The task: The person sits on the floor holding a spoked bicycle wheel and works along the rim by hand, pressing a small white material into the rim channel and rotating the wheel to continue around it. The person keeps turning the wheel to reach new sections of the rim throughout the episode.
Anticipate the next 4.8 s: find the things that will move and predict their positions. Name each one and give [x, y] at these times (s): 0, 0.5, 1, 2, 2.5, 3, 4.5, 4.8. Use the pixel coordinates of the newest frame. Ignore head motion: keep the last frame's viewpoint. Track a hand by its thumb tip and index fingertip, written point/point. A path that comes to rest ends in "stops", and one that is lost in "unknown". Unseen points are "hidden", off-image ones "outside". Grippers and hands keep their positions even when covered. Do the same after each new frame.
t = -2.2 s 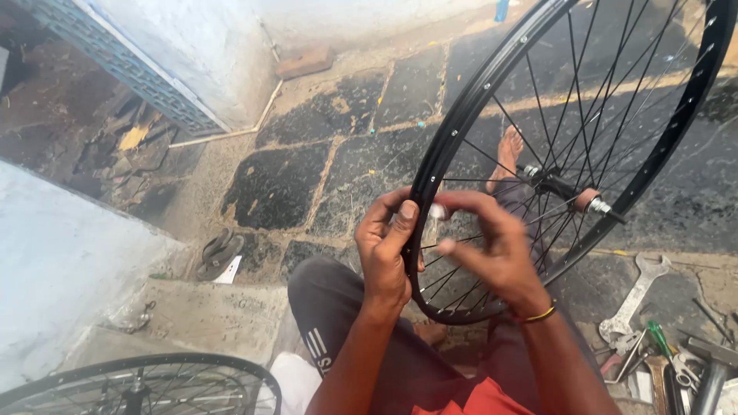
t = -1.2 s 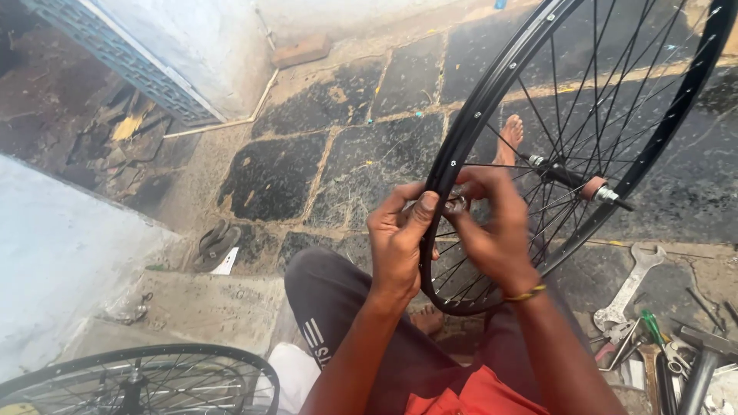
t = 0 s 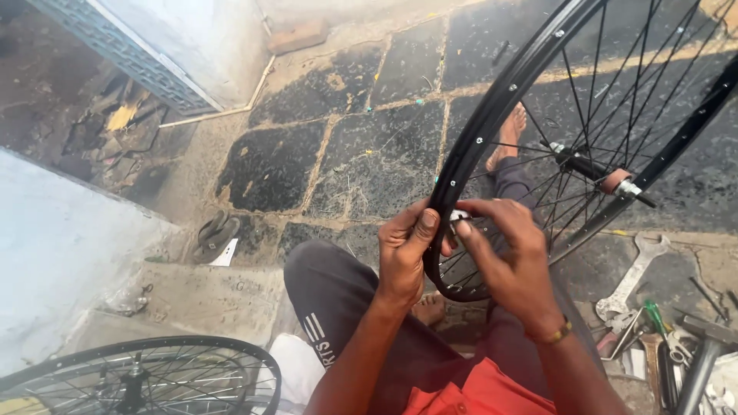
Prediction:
black spoked bicycle wheel with reddish hub ring: [593, 172] [580, 166] [587, 167] [567, 170] [570, 170] [564, 177] [558, 174] [583, 167]
small round silver spoke wrench: [458, 218] [461, 216] [473, 217] [444, 224] [446, 228] [443, 225] [493, 214] [463, 234]
left hand: [432, 215]/[444, 196] [434, 218]/[447, 205] [433, 217]/[445, 210] [414, 212]/[419, 230] [418, 217]/[423, 234] [418, 218]/[424, 233] [415, 222]/[428, 205] [429, 227]/[436, 206]
right hand: [463, 227]/[464, 207] [463, 230]/[469, 218] [465, 228]/[483, 208] [433, 247]/[444, 200] [452, 232]/[456, 192] [448, 245]/[458, 232] [497, 227]/[503, 211] [467, 230]/[468, 220]

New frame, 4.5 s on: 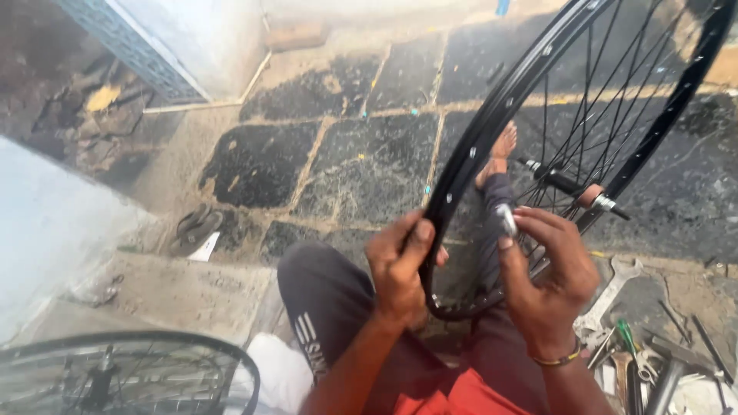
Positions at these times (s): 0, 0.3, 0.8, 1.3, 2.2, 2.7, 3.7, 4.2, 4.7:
black spoked bicycle wheel with reddish hub ring: [571, 187] [595, 182] [587, 175] [589, 183] [582, 177] [591, 186] [585, 188] stops
small round silver spoke wrench: [506, 220] [474, 239] [473, 232] [473, 226] [455, 227] stops
left hand: [425, 223]/[439, 207] [438, 229]/[446, 209] [441, 223]/[454, 201] [431, 232]/[439, 205] [430, 227]/[440, 207] [437, 226]/[442, 201] [432, 223]/[433, 194] [435, 227]/[436, 199] [433, 227]/[435, 200]
right hand: [509, 233]/[516, 218] [477, 235]/[480, 225] [513, 258]/[504, 259] [459, 243]/[487, 219] [464, 220]/[460, 211] [464, 236]/[471, 208] [443, 253]/[455, 212] [459, 237]/[464, 211] [458, 247]/[470, 235]

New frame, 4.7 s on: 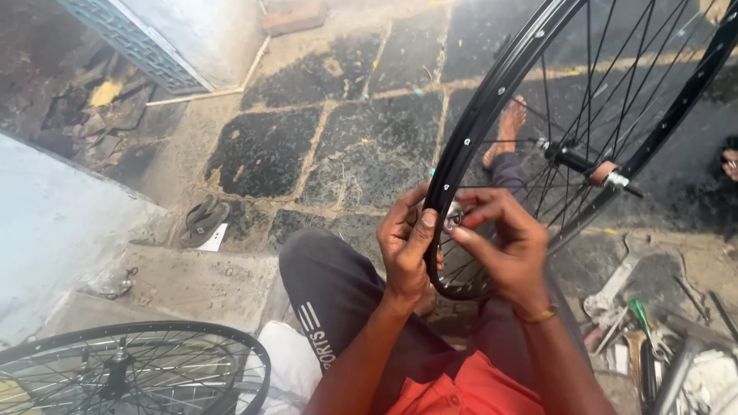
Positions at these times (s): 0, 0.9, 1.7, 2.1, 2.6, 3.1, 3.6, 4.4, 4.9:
black spoked bicycle wheel with reddish hub ring: [581, 165] [585, 165] [581, 167] [580, 165] [544, 138] [576, 150] [574, 157] stops
small round silver spoke wrench: [453, 218] [456, 215] [502, 181] [472, 213] [444, 195] [487, 187] [478, 197] [453, 201] [463, 199]
left hand: [430, 214]/[432, 186] [431, 211]/[435, 206] [443, 223]/[444, 243] [441, 215]/[446, 213] [409, 193]/[422, 190] [447, 205]/[443, 181] [447, 214]/[446, 176] [425, 197]/[430, 197] [435, 197]/[439, 185]
right hand: [456, 233]/[467, 220] [463, 235]/[466, 215] [501, 191]/[505, 177] [469, 247]/[477, 193] [449, 204]/[451, 173] [479, 196]/[493, 170] [475, 217]/[491, 186] [471, 221]/[470, 206] [462, 217]/[467, 190]

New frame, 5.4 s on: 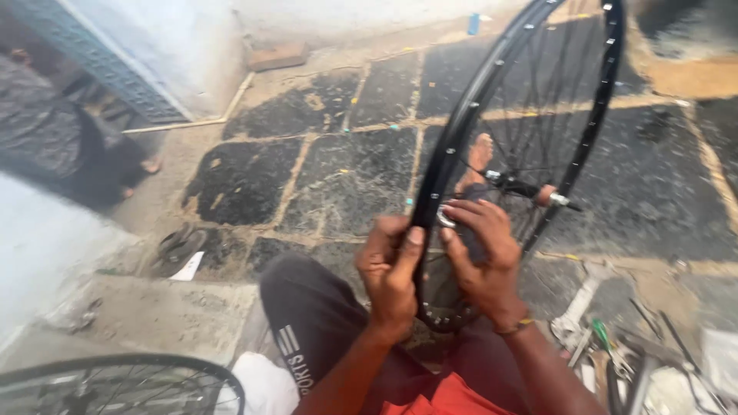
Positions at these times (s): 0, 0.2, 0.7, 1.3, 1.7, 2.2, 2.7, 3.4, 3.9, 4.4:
black spoked bicycle wheel with reddish hub ring: [524, 188] [515, 195] [518, 200] [518, 195] [520, 192] [537, 198] [528, 193] [515, 201] [508, 192] [517, 197]
small round silver spoke wrench: [445, 216] [447, 224] [441, 241] [443, 256] [449, 251] [446, 245] [449, 233] [444, 241] [436, 247] hidden
left hand: [418, 231]/[417, 227] [415, 244]/[416, 231] [420, 241]/[418, 220] [420, 248]/[417, 261] [425, 246]/[425, 247] [420, 237]/[428, 232] [424, 237]/[434, 235] [410, 244]/[410, 250] [416, 242]/[417, 244] [418, 243]/[423, 239]
right hand: [447, 230]/[450, 210] [446, 239]/[450, 218] [439, 258]/[444, 236] [448, 266]/[453, 235] [463, 262]/[458, 249] [448, 244]/[460, 222] [440, 251]/[449, 237] [444, 255]/[449, 225] [429, 265]/[426, 229] [434, 261]/[441, 244]

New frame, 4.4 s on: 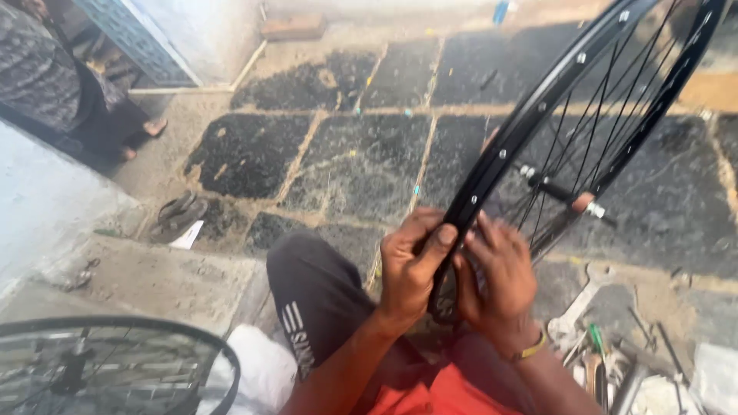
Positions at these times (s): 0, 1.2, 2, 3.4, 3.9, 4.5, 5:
small round silver spoke wrench: hidden [492, 221] [474, 230] [464, 226] [468, 227] [500, 200] [472, 239]
left hand: [449, 232]/[451, 228] [454, 235]/[459, 212] [452, 223]/[464, 215] [442, 218]/[446, 211] [445, 219]/[453, 210] [450, 233]/[450, 258] [449, 231]/[448, 242]
right hand: [459, 252]/[469, 235] [494, 240]/[501, 212] [466, 236]/[494, 222] [465, 240]/[474, 219] [462, 224]/[486, 202] [498, 207]/[500, 194] [475, 253]/[479, 213]

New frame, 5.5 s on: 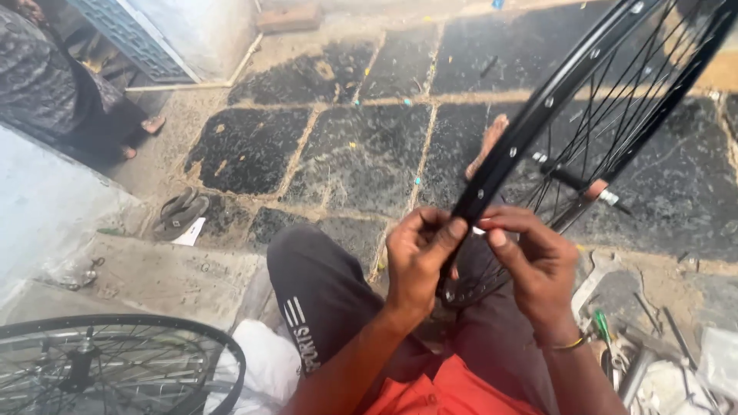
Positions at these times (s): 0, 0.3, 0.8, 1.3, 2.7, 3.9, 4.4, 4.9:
black spoked bicycle wheel with reddish hub ring: [575, 179] [581, 182] [569, 181] [582, 158] [566, 181] [540, 190] [554, 189] [556, 188]
small round silver spoke wrench: [479, 229] [474, 220] [473, 222] [484, 192] [480, 224] hidden [484, 228] [498, 217]
left hand: [455, 220]/[452, 219] [450, 212]/[458, 212] [452, 212]/[465, 208] [447, 225]/[441, 229] [459, 217]/[458, 213] [465, 218]/[469, 202] [451, 236]/[447, 246] [452, 219]/[447, 240]
right hand: [492, 238]/[488, 224] [471, 226]/[484, 217] [471, 230]/[488, 209] [482, 198]/[491, 181] [468, 224]/[476, 196] [478, 230]/[503, 210] [482, 224]/[496, 213] [498, 231]/[500, 201]

